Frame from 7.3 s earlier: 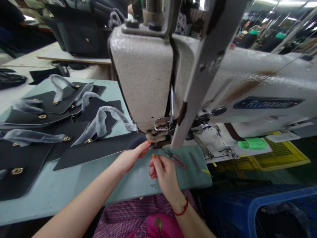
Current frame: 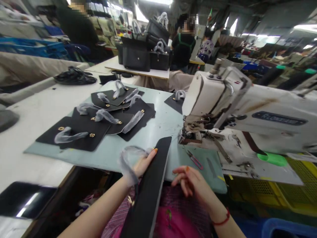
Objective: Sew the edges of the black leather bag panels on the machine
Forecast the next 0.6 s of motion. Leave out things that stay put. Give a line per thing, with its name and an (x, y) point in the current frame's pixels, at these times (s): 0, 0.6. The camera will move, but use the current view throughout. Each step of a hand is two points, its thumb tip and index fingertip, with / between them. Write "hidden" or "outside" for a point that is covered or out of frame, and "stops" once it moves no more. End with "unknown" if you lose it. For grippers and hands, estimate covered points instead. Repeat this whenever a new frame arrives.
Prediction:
black leather panel with wrapped handle: (149, 188) (170, 109)
left hand: (157, 153)/(156, 151) (131, 130)/(131, 126)
right hand: (183, 166)/(174, 173) (154, 129)/(155, 127)

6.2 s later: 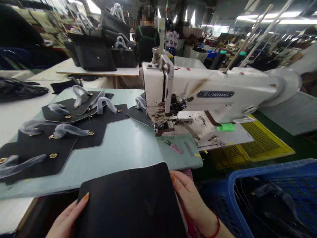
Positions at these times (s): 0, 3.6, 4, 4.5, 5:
black leather panel with wrapped handle and beige backing: hidden (142, 162) (131, 162) stops
plain black lining panel: (130, 204) (37, 227) (117, 173) (141, 172) (144, 173)
left hand: (94, 199)/(93, 195) (45, 199)/(46, 213) (152, 176)/(153, 183) (112, 158)/(110, 143) (109, 167)/(111, 177)
right hand: (170, 177)/(160, 175) (163, 142)/(165, 146) (147, 182)/(152, 161) (163, 161)/(160, 160) (173, 160)/(170, 158)

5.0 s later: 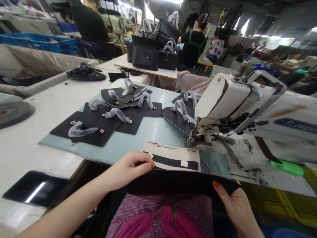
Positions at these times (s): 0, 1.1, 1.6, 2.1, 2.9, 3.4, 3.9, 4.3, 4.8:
plain black lining panel: (181, 183) (202, 211) (206, 221) (211, 201) (173, 204) (172, 208) (173, 208) (169, 208) (169, 208)
left hand: (154, 163)/(152, 173) (157, 199)/(160, 201) (147, 215)/(157, 212) (152, 231)/(162, 218) (165, 205)/(168, 204) (168, 207)/(169, 207) (169, 212)/(169, 206) (164, 202)/(169, 197) (162, 201)/(169, 208)
right hand: (212, 182)/(206, 177) (245, 230)/(231, 217) unknown

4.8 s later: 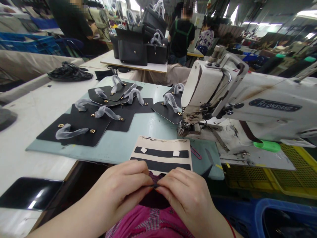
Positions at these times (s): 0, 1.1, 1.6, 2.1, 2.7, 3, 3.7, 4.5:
black leather panel with wrapped handle and beige backing: (162, 155) (162, 155) (162, 155) (155, 140) (164, 147) (161, 145) (159, 173) (163, 198)
plain black lining panel: (156, 190) (154, 187) (151, 175) (158, 166) (163, 171) (164, 169) (156, 188) (161, 206)
left hand: (149, 185)/(156, 190) (138, 184)/(145, 190) (121, 136)/(123, 136) (144, 142)/(143, 140) (155, 147)/(152, 147) (155, 144)/(152, 147) (125, 186)/(136, 193) (130, 208)/(139, 208)
right hand: (160, 185)/(158, 186) (162, 185)/(163, 186) (159, 173)/(159, 176) (158, 142)/(157, 145) (163, 151)/(163, 152) (165, 150)/(164, 151) (185, 182)/(176, 178) (197, 206)/(189, 204)

